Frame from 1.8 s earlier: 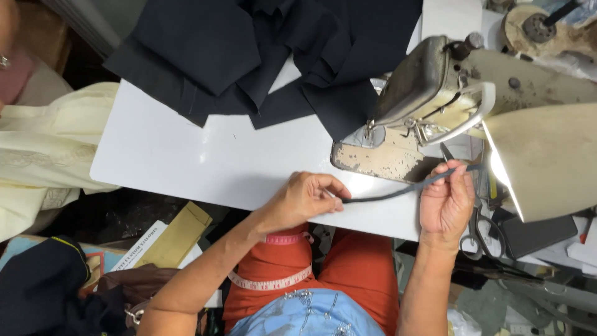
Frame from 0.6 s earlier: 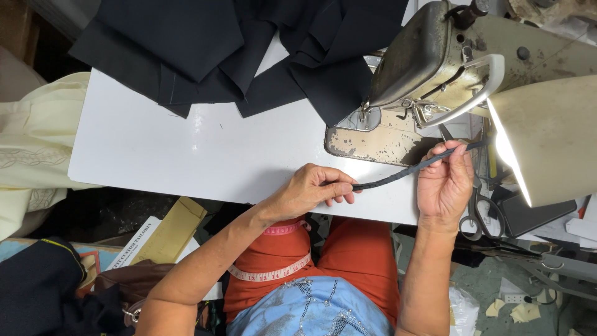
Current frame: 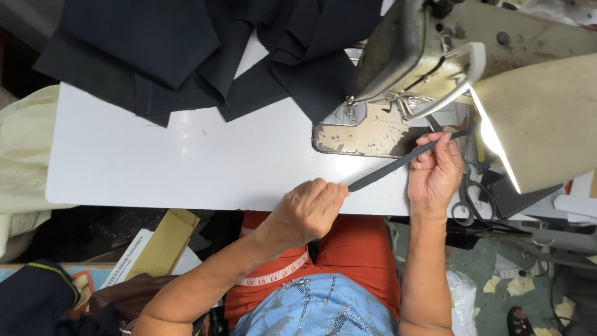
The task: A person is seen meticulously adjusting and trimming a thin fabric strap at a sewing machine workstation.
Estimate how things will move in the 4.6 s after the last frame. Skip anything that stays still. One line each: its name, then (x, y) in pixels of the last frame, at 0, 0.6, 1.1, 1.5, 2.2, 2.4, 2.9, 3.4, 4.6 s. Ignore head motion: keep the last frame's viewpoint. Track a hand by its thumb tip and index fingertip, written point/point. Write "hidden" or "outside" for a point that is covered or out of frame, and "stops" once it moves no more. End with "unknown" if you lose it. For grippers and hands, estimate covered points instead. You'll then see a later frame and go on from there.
thin dark fabric strap: (410, 156) (391, 159) (384, 158) (392, 157) (396, 156) (398, 153) (397, 153) (394, 157) (390, 156)
left hand: (338, 190)/(338, 192) (301, 210)/(300, 208) (311, 197)/(314, 191) (321, 193)/(326, 181) (333, 199)/(341, 187) (338, 195)/(341, 190) (338, 186)/(337, 184) (297, 205)/(306, 205) (313, 205)/(319, 194)
right hand: (448, 136)/(430, 138) (437, 134)/(422, 139) (407, 140)/(399, 140) (415, 136)/(405, 139) (416, 136)/(406, 139) (414, 137)/(405, 140) (424, 136)/(410, 139) (429, 137)/(415, 142) (401, 142)/(395, 150)

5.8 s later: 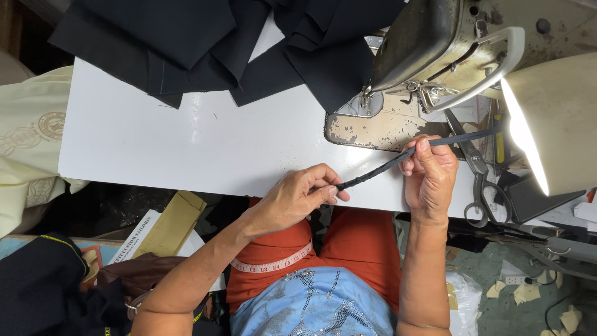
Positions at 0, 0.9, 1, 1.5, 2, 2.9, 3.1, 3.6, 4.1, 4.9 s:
left hand: (336, 190)/(343, 189) (348, 183)/(350, 182) (344, 181)/(343, 181) (308, 211)/(306, 210) (328, 196)/(331, 201) (337, 193)/(343, 185) (335, 195)/(343, 184) (341, 193)/(349, 190) (345, 187)/(350, 190) (314, 199)/(315, 200)
right hand: (423, 138)/(414, 147) (426, 138)/(416, 145) (427, 138)/(416, 144) (416, 141)/(423, 165) (390, 156)/(386, 159) (400, 146)/(398, 153) (400, 146)/(398, 153) (399, 148)/(398, 155) (399, 149)/(397, 157) (412, 144)/(406, 152)

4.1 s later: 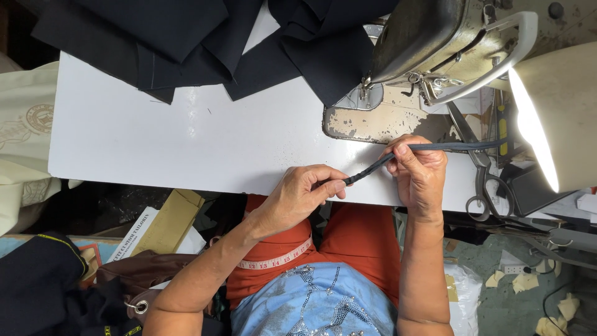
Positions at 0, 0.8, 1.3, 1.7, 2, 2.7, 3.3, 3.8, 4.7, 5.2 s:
thin dark fabric strap: (417, 147) (423, 146) (417, 150) (420, 156) (421, 156) (429, 158) (430, 159) (428, 164) (432, 152) (432, 153)
left hand: (343, 183)/(349, 187) (312, 196)/(313, 197) (323, 191)/(324, 200) (330, 192)/(336, 196) (341, 194)/(346, 188) (354, 185)/(360, 186) (350, 180)/(352, 178) (307, 202)/(311, 203) (348, 197)/(352, 191) (358, 193)/(364, 189)
right hand: (399, 144)/(397, 152) (412, 137)/(406, 146) (383, 156)/(380, 157) (382, 157)/(381, 161) (382, 155)/(383, 162) (388, 157)/(388, 164) (386, 158)/(386, 162) (388, 157)/(388, 164) (384, 165)/(386, 167) (384, 164)/(385, 168)

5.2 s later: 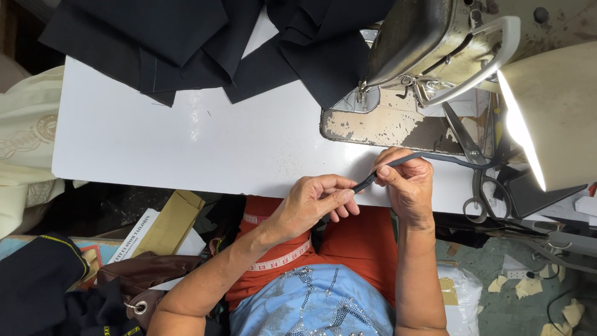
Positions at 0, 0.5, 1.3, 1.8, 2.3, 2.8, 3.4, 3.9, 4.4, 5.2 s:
thin dark fabric strap: (425, 155) (427, 155) (435, 156) (435, 155) (434, 158) (426, 145) (432, 161) (447, 168) (465, 173) (471, 171)
left hand: (353, 194)/(359, 190) (346, 196)/(359, 188) (355, 187)/(362, 191) (357, 186)/(358, 190) (329, 192)/(332, 195) (331, 191)/(332, 198) (333, 187)/(336, 189) (347, 190)/(356, 182) (355, 184)/(356, 182) (369, 174)/(370, 179)
right hand: (378, 166)/(380, 170) (379, 165)/(381, 169) (379, 167)/(380, 170) (381, 164)/(382, 168) (381, 159)/(382, 164) (390, 190)/(357, 177) (359, 175)/(358, 176) (361, 175)/(363, 179) (361, 172)/(361, 175) (369, 164)/(368, 165)

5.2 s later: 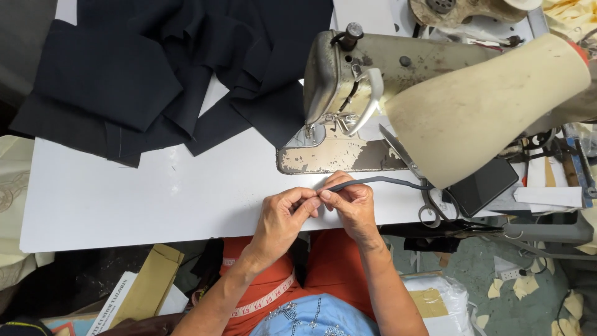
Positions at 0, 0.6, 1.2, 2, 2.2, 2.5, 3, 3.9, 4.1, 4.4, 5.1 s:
thin dark fabric strap: (403, 182) (397, 184) (381, 174) (411, 206) (404, 213) (401, 224) (384, 228) (379, 235) (381, 235) (382, 240) (387, 238)
left hand: (319, 199)/(322, 203) (318, 200)/(321, 206) (291, 225)/(294, 229) (263, 231)/(267, 245) (276, 226)/(279, 212) (321, 232)/(327, 225) (315, 237)/(309, 225) (305, 248)/(302, 232) (306, 247)/(301, 229) (305, 248)/(291, 215) (312, 247)/(313, 241)
right hand: (321, 190)/(320, 192) (329, 187)/(331, 191) (325, 196)/(321, 193) (356, 177)/(357, 186) (335, 187)/(337, 198) (329, 218)/(330, 224) (327, 274)/(324, 281) (304, 259)/(295, 263) (304, 257)/(297, 267) (305, 256)/(298, 263) (311, 252)/(303, 258)

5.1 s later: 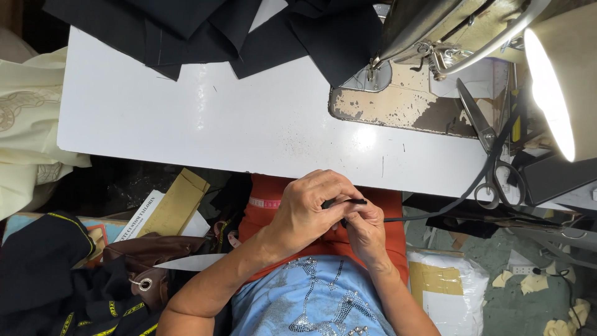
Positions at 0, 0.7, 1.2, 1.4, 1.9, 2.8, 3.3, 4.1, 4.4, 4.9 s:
thin dark fabric strap: (444, 210) (454, 222) (455, 223) (455, 222) (456, 223) (447, 220) (446, 220) (442, 217) stops
left hand: (356, 202)/(361, 196) (364, 212)/(361, 195) (358, 203)/(358, 185) (353, 204)/(354, 181) (345, 212)/(351, 193) (350, 205)/(345, 183) (354, 209)/(347, 189) (346, 209)/(341, 190) (348, 212)/(346, 193) (345, 210)/(349, 200)
right hand: (347, 207)/(337, 212) (359, 206)/(354, 204) (354, 200)/(356, 199) (354, 199)/(355, 200) (341, 207)/(341, 209) (351, 200)/(349, 201) (350, 204)/(350, 202) (344, 202)/(345, 198) (351, 206)/(350, 205) (349, 210)/(349, 212)

